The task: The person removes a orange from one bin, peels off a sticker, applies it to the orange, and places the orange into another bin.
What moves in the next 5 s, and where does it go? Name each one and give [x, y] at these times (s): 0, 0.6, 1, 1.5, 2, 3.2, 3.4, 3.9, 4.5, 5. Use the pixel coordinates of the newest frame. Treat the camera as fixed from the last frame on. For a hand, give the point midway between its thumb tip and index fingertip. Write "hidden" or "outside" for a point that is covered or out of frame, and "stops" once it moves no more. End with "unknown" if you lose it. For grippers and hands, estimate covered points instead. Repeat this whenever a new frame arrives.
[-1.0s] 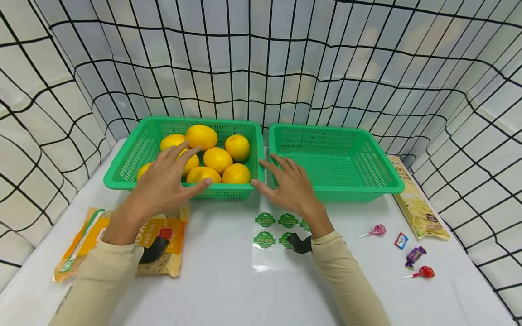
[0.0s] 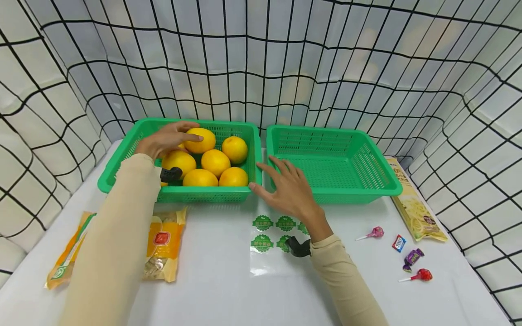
orange: [200, 140] [202, 140] [203, 130] [219, 153] [240, 228] [237, 243] stops
left hand: [193, 131] [195, 133] [197, 122] [208, 145] [232, 221] [227, 239] stops

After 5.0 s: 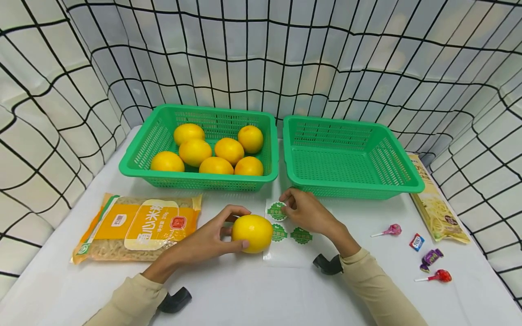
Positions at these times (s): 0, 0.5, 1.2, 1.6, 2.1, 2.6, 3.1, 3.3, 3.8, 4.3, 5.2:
orange: [252, 234] [253, 233] [253, 234] [253, 235] [252, 233] [253, 232] [252, 232] [251, 232] [252, 232] [253, 231] [327, 191]
round green sticker: [277, 211] [265, 208] [254, 228] [257, 229] [253, 228] [254, 227] [251, 227] [251, 227] [254, 227] [255, 226] [337, 185]
left hand: [240, 227] [239, 225] [239, 227] [240, 228] [239, 226] [238, 225] [238, 224] [238, 224] [238, 224] [236, 224] [283, 189]
right hand: [272, 206] [261, 203] [249, 219] [247, 224] [246, 229] [254, 228] [241, 230] [240, 229] [249, 228] [238, 232] [314, 191]

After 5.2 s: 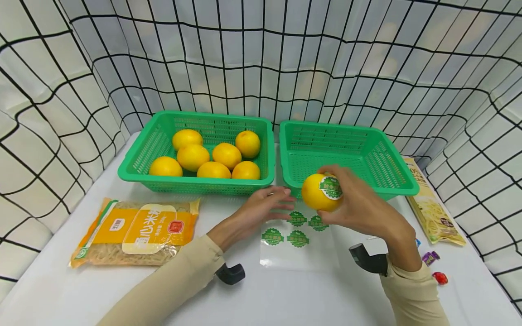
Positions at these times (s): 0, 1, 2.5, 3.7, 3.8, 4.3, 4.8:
orange: [321, 193] [310, 155] [300, 153] stops
round green sticker: [331, 187] [312, 147] [302, 144] [302, 147] [301, 147] [302, 146] [303, 153]
left hand: [279, 192] [280, 190] [279, 191] [282, 190] [282, 191] [283, 190] [281, 210]
right hand: [309, 193] [297, 156] [286, 151] [287, 150] [287, 150] [287, 144] [287, 152]

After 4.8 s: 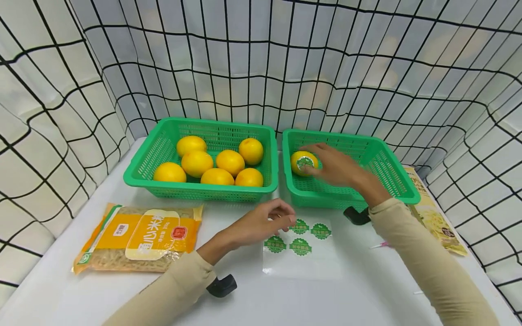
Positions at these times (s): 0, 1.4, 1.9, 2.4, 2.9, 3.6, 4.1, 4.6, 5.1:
orange: [250, 151] [250, 151] [252, 153] [255, 140] [259, 164] [252, 232] stops
left hand: [285, 216] [246, 139] [249, 146] [247, 132] [247, 156] [242, 226] stops
right hand: [291, 159] [278, 182] [278, 181] [277, 182] [277, 182] [278, 182] [266, 224] [266, 241] [269, 232]

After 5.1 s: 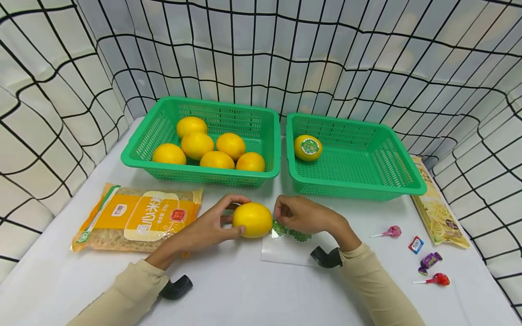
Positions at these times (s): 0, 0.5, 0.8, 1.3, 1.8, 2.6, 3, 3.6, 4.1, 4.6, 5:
orange: [252, 220] [252, 220] [255, 221] [255, 221] [255, 220] [253, 223] [254, 222] [254, 221] [257, 221] [330, 190] [351, 170]
round green sticker: [280, 226] [285, 215] [261, 220] [257, 215] [256, 215] [255, 220] [254, 219] [253, 218] [260, 218] [337, 189] [360, 169]
left hand: [238, 215] [239, 215] [241, 216] [241, 216] [240, 213] [240, 207] [241, 211] [240, 213] [237, 209] [278, 192] [287, 183]
right hand: [269, 219] [275, 206] [255, 209] [249, 211] [245, 218] [253, 222] [246, 221] [242, 218] [242, 220] [311, 190] [334, 168]

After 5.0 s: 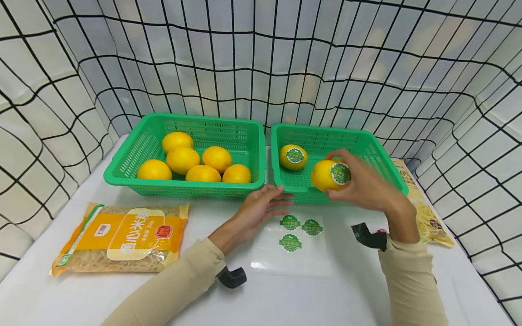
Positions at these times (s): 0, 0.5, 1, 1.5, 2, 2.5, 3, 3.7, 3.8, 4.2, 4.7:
orange: [329, 176] [326, 154] [314, 156] [314, 156] [312, 156] [313, 158] [316, 171] stops
round green sticker: [340, 174] [329, 147] [315, 146] [317, 146] [315, 149] [317, 155] hidden hidden hidden [315, 181] [315, 181]
left hand: [273, 192] [272, 192] [267, 193] [271, 186] [269, 187] [282, 205] [275, 191] [214, 139] [214, 141] [215, 138] [222, 156]
right hand: [316, 175] [311, 154] [300, 154] [300, 154] [299, 155] [301, 155] [303, 158] [266, 170] [260, 171] [249, 174] [249, 174]

